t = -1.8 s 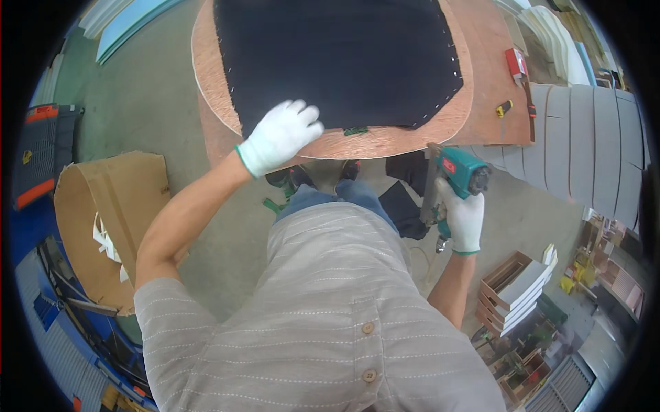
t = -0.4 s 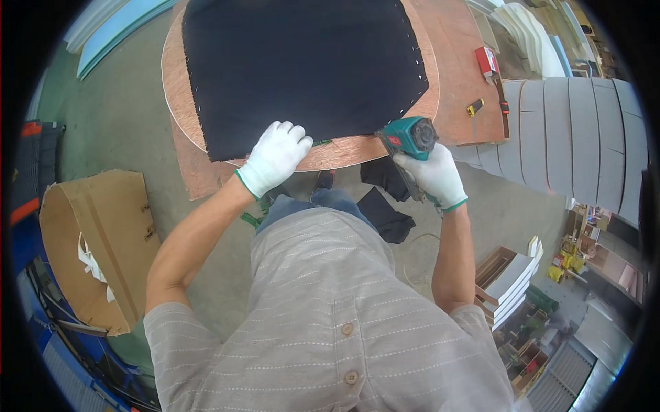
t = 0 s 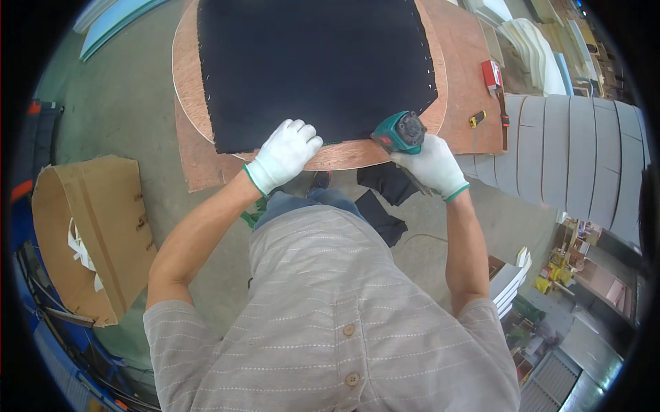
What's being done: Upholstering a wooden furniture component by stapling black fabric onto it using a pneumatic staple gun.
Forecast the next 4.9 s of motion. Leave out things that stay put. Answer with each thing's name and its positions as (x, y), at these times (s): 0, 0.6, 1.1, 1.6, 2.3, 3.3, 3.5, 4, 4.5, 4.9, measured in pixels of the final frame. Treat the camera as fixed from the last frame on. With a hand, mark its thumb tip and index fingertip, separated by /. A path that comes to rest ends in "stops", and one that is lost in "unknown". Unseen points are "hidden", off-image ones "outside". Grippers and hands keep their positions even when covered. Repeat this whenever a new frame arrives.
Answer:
teal pneumatic staple gun: (400, 136) (368, 141) (367, 136) (342, 131) (324, 138) (326, 140) (326, 140) (327, 143) (321, 139) (304, 135)
black fabric sheet: (313, 67) (317, 65) (318, 54) (317, 55) (313, 57) (316, 54) (316, 53) (314, 53) (321, 55) (321, 55)
left hand: (308, 150)/(315, 141) (305, 151)/(315, 139) (259, 153)/(267, 144) (254, 157)/(265, 147) (235, 151)/(247, 120) (256, 125)/(259, 120) (254, 128)/(254, 124) (248, 154)/(265, 131) (259, 162)/(266, 139) (255, 161)/(261, 143)
right hand: (396, 156)/(401, 145) (361, 158)/(369, 151) (361, 159)/(369, 151) (332, 155)/(341, 147) (319, 160)/(329, 156) (316, 164)/(327, 158) (314, 164)/(327, 160) (316, 164)/(326, 158) (308, 163)/(321, 158) (293, 161)/(309, 159)

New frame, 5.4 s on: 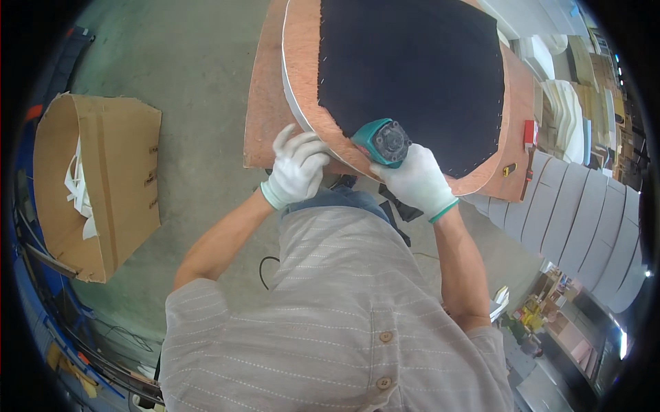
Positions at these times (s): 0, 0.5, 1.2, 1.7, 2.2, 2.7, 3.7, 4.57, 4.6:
teal pneumatic staple gun: (383, 144) (370, 123) (498, 199) (507, 198) (546, 192) (500, 127) (503, 148) (511, 230) (510, 231)
strip of staples: hidden hidden hidden hidden hidden (523, 155) (534, 175) (532, 230) (529, 230)
left hand: (317, 163)/(326, 160) (295, 182)/(301, 176) (273, 153)/(255, 137) (475, 207)/(484, 159) (498, 206)/(494, 191) (488, 176)/(483, 173) (492, 182)/(485, 181) (489, 243)/(484, 233) (488, 244)/(483, 234)
right hand: (375, 166)/(385, 162) (365, 144)/(373, 139) (486, 192)/(487, 190) (499, 203)/(499, 197) (558, 198)/(547, 182) (522, 152)/(521, 151) (538, 188)/(539, 187) (539, 242)/(545, 237) (538, 242)/(542, 238)

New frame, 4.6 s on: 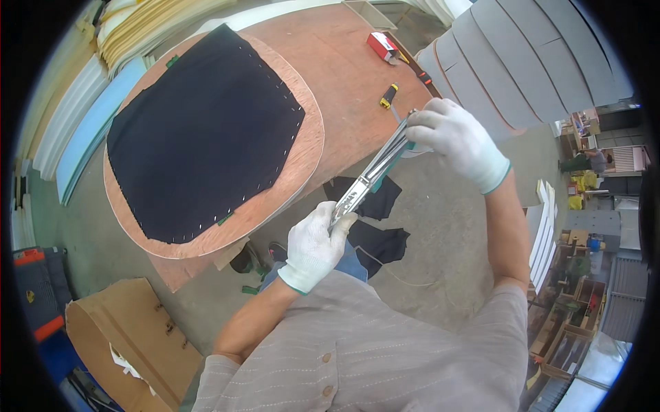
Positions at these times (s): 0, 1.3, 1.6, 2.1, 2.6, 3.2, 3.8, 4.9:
teal pneumatic staple gun: (376, 173) (408, 161) (363, 222) (292, 277) (309, 229) (271, 186) (164, 234) (218, 198)
left hand: (354, 216)/(339, 212) (409, 209)/(369, 177) (362, 207)/(296, 162) (280, 245)/(263, 234) (235, 247)/(220, 227) (168, 283)/(165, 276) (176, 267)/(170, 260) (163, 272)/(156, 267)
right hand: (427, 145)/(419, 135) (415, 139)/(390, 137) (372, 189)/(360, 202) (319, 305)/(320, 264) (319, 228)/(316, 228) (276, 201)/(282, 188) (174, 244)/(182, 240) (224, 205)/(226, 192)

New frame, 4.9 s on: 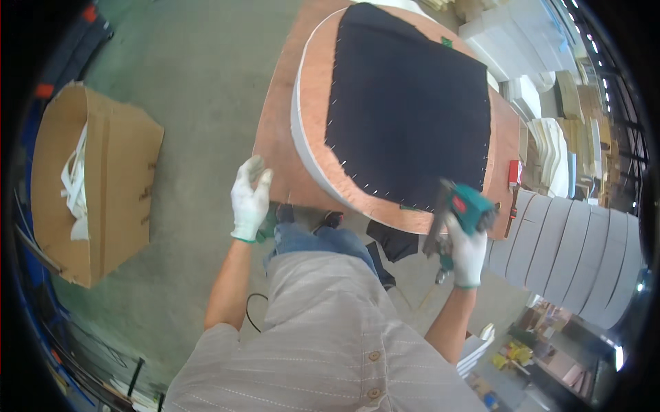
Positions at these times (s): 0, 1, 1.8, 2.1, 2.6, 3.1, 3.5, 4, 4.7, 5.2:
teal pneumatic staple gun: (461, 214) (479, 222) stops
rounded wooden seat frame: (397, 117) (408, 124) (412, 121) (421, 141) (427, 149) stops
black fabric sheet: (408, 109) (421, 122) (431, 118) (442, 139) (439, 144) (428, 135) (440, 154) (420, 143) (428, 130) (427, 139)
left hand: (268, 170)/(257, 156) (379, 7)/(362, 3) (273, 80)/(275, 88) (356, 246)/(357, 245) (419, 234)/(416, 217) (437, 225)/(442, 219) (456, 231)/(458, 230) (446, 221)/(447, 203) (445, 205)/(450, 205) (445, 213)/(447, 210)
right hand: (451, 217)/(454, 208) (454, 233)/(445, 224) (512, 109)/(500, 104) (477, 18)/(462, 15) (471, 174)/(471, 155) (464, 241)/(468, 233) (476, 202)/(476, 188) (450, 214)/(452, 209) (452, 205)/(454, 203) (466, 210)/(474, 202)

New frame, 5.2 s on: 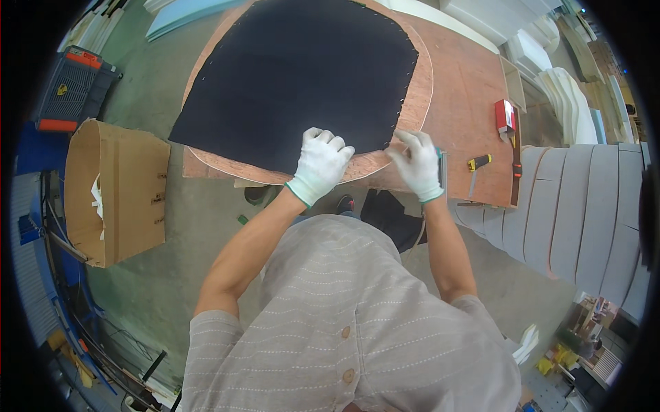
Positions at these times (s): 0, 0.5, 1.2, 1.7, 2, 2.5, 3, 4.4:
left hand: (346, 157)/(348, 152) (344, 162)/(345, 159) (327, 167)/(331, 162) (329, 173)/(328, 150) (327, 167)/(330, 153) (318, 160)/(321, 158) (283, 162)/(289, 156) (307, 171)/(321, 160)
right hand: (390, 151)/(393, 136) (373, 153)/(370, 148) (404, 172)/(411, 157) (348, 162)/(344, 157) (350, 158)/(345, 155) (344, 162)/(340, 152) (338, 159)/(338, 160) (413, 184)/(436, 169)

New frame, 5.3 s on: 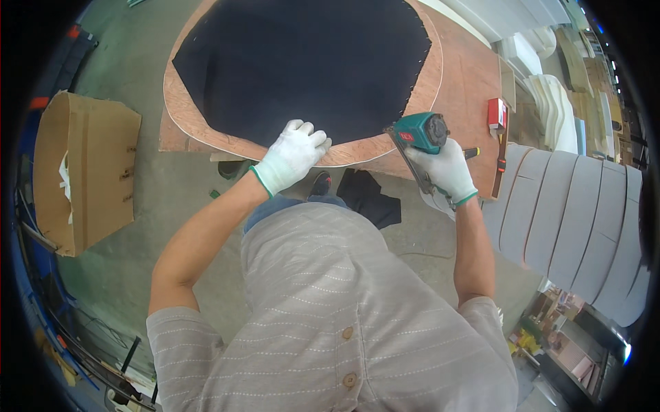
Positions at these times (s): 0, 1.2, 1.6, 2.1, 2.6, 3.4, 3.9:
teal pneumatic staple gun: (419, 139) (364, 143) (348, 149) (430, 190) (438, 159) (427, 155) (427, 155)
rounded wooden seat frame: (303, 72) (303, 72) (303, 72) (297, 71) (313, 61) (307, 39) (300, 43)
black fabric sheet: (301, 68) (289, 75) (280, 77) (294, 61) (318, 54) (307, 30) (302, 33)
left hand: (315, 154)/(325, 143) (307, 167)/(320, 155) (292, 178)/(300, 167) (252, 121)/(251, 113) (203, 38)/(171, 39) (188, 67)/(177, 80) (263, 87)/(288, 43)
right hand: (410, 152)/(412, 144) (360, 163)/(372, 155) (344, 172)/(357, 164) (421, 180)/(423, 183) (430, 149)/(439, 148) (432, 54)/(427, 55) (378, 106)/(394, 95)

